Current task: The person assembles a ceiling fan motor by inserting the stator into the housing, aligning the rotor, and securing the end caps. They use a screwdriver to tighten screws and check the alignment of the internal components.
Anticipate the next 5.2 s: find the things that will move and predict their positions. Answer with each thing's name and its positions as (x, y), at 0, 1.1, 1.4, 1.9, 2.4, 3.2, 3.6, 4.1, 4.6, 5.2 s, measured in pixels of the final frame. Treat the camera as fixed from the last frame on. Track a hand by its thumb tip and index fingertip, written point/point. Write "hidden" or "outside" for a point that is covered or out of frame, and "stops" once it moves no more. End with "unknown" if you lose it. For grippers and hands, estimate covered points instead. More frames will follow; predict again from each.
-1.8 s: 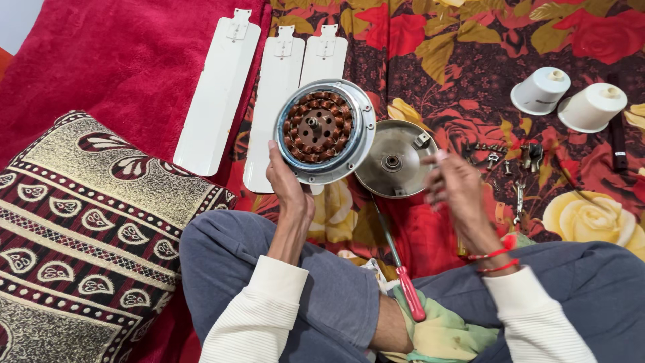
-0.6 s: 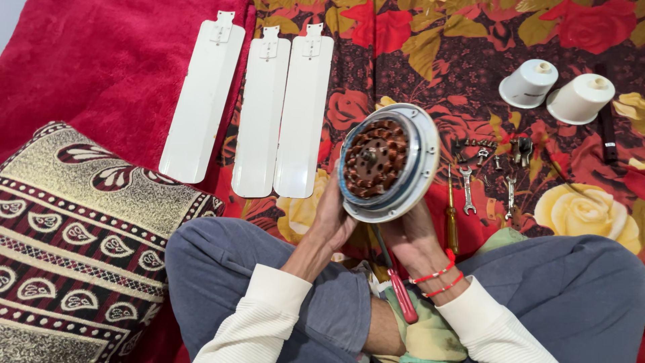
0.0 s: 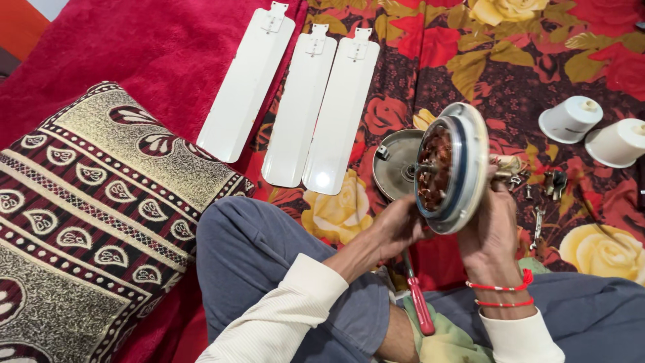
fan motor with copper stator and cream housing: (453, 168) (522, 169) (511, 171) (514, 174) (490, 177) (458, 184) (458, 185) (476, 181) (469, 180) (415, 184)
round cream motor end cover: (401, 166) (427, 172) (423, 169) (432, 177) (438, 189) (427, 194) (425, 192) (448, 188) (445, 185) (376, 195)
left hand: (420, 197)/(436, 201) (403, 178)/(408, 184) (412, 175)/(404, 174) (408, 186)/(413, 158) (425, 194)/(429, 174) (430, 195)/(437, 165) (424, 192)/(437, 168) (415, 168)/(442, 163) (424, 174)/(451, 180) (382, 167)/(425, 171)
right hand: (480, 169)/(470, 159) (548, 166)/(551, 148) (545, 170)/(549, 159) (549, 164)/(541, 160) (531, 158)/(521, 165) (493, 165)/(487, 167) (486, 167)/(482, 164) (509, 161)/(500, 170) (501, 161)/(492, 170) (440, 170)/(442, 168)

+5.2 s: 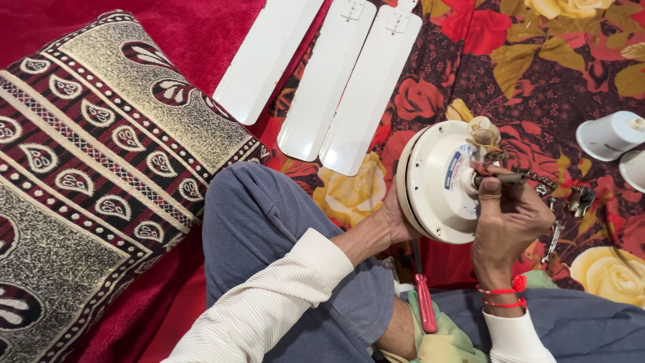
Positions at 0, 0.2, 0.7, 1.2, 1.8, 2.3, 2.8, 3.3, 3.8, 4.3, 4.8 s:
round cream motor end cover: (404, 186) (404, 184) (404, 178) (425, 176) (418, 175) (418, 178) (414, 190) (410, 174) (407, 182) hidden hidden
left hand: (416, 158)/(460, 169) (417, 159)/(460, 168) (403, 151)/(453, 158) (415, 140)/(464, 148) (419, 142)/(464, 147) (421, 143)/(468, 151) (425, 145)/(457, 152) (428, 180)/(446, 170) (421, 177)/(441, 169) (416, 150)/(430, 154) (414, 153)/(426, 161)
right hand: (490, 171)/(489, 169) (488, 173)/(487, 170) (435, 194)/(482, 166) (427, 209)/(448, 182) (419, 228)/(447, 187) (420, 234)/(442, 193) (423, 226)/(453, 182) (428, 223)/(458, 176) (533, 185)/(518, 157) (489, 197)/(469, 186) (497, 195)/(478, 185)

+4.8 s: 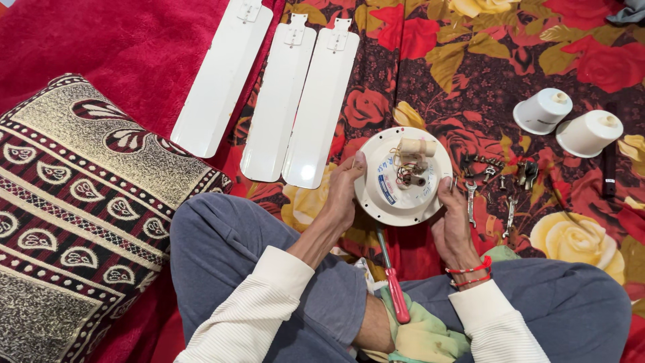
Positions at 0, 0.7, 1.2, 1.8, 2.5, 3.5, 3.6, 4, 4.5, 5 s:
fan motor with copper stator and cream housing: (402, 175) (412, 168) (417, 179) (419, 169) (415, 177) (409, 191) (409, 190) (409, 190) (426, 183) (415, 193)
round cream motor end cover: hidden (411, 133) (419, 153) (418, 126) hidden hidden hidden hidden (420, 153) (402, 175)
left hand: (362, 154)/(378, 159) (382, 152)/(380, 138) (395, 164)/(398, 143) (386, 158)/(378, 131) (384, 156)/(380, 141) (389, 157)/(388, 154) (384, 156)/(387, 154) (385, 160)/(389, 152) (412, 172)/(412, 145) (411, 164)/(413, 145)
right hand: (448, 180)/(430, 173) (431, 194)/(440, 163) (454, 171)/(445, 150) (462, 153)/(453, 146) (459, 157)/(441, 160) (447, 164)/(437, 164) (447, 164)/(437, 164) (451, 164)/(441, 164) (468, 161)/(455, 148) (434, 172)/(445, 145)

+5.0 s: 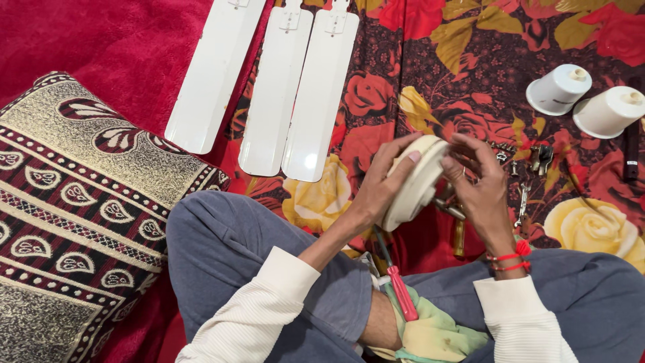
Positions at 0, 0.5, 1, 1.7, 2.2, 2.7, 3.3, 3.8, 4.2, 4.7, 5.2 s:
fan motor with copper stator and cream housing: (420, 186) (405, 179) (407, 178) (415, 186) (420, 182) (419, 182) (416, 185) (404, 179) (405, 180) (409, 180) (449, 196)
round cream motor end cover: (406, 166) (381, 184) (383, 184) (396, 181) (401, 174) (401, 174) (397, 180) (380, 178) (382, 180) (390, 175) (429, 186)
left hand: (414, 155)/(417, 134) (393, 139)/(409, 128) (396, 137)/(416, 127) (402, 144)/(417, 129) (411, 148)/(422, 128) (409, 146)/(423, 128) (405, 147)/(420, 129) (390, 131)/(415, 128) (395, 138)/(411, 125) (395, 140)/(411, 128) (448, 176)/(443, 128)
right hand: (440, 163)/(451, 134) (389, 227)/(405, 133) (391, 219)/(413, 132) (406, 197)/(433, 126) (397, 223)/(445, 124) (397, 223)/(442, 129) (394, 223)/(439, 130) (383, 213)/(431, 124) (385, 216)/(430, 124) (391, 217)/(429, 124) (427, 234)/(467, 134)

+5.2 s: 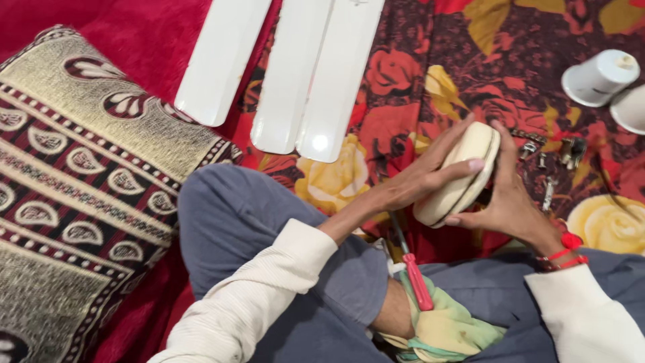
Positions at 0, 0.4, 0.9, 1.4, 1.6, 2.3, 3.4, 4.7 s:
fan motor with copper stator and cream housing: (474, 184) (476, 187) (485, 179) (480, 179) (483, 186) (480, 182) (488, 177) (451, 201)
round cream motor end cover: (453, 172) (459, 179) (468, 171) (464, 171) (467, 177) (463, 176) (470, 172) (431, 194)
left hand: (476, 161)/(472, 114) (483, 177)/(490, 132) (493, 165)/(495, 117) (470, 144)/(466, 141) (478, 152)/(464, 137) (484, 193)/(490, 132) (491, 184)/(498, 139) (464, 188)/(440, 137)
right hand: (448, 221)/(499, 120) (449, 226)/(497, 127) (451, 228)/(503, 125) (458, 212)/(508, 128) (457, 224)/(508, 131) (460, 224)/(503, 130) (448, 223)/(495, 141) (431, 241)/(464, 139)

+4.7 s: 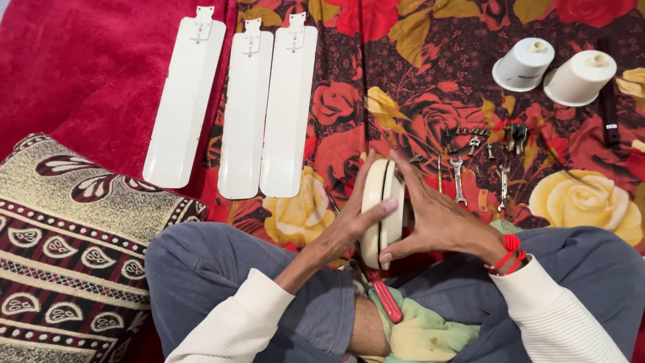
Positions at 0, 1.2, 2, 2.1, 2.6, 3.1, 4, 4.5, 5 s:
fan motor with copper stator and cream housing: (393, 214) (363, 193) (399, 193) (398, 194) (419, 204) (408, 198) stops
round cream motor end cover: (373, 212) (322, 174) (385, 177) (385, 178) (400, 196) (389, 195) (389, 189) stops
left hand: (395, 202)/(373, 151) (337, 171)/(345, 153) (381, 188)/(381, 166) (385, 184)/(386, 159) (407, 207)/(406, 153) (392, 178)/(402, 156) (393, 172)/(397, 151) (397, 168)/(397, 145) (376, 166)/(391, 171)
right hand: (383, 259)/(394, 149) (407, 184)/(394, 176) (431, 160)/(423, 149) (434, 158)/(423, 155) (416, 208)/(427, 145) (403, 208)/(422, 144) (388, 230)/(423, 140) (392, 229)/(418, 138) (401, 216)/(423, 136)

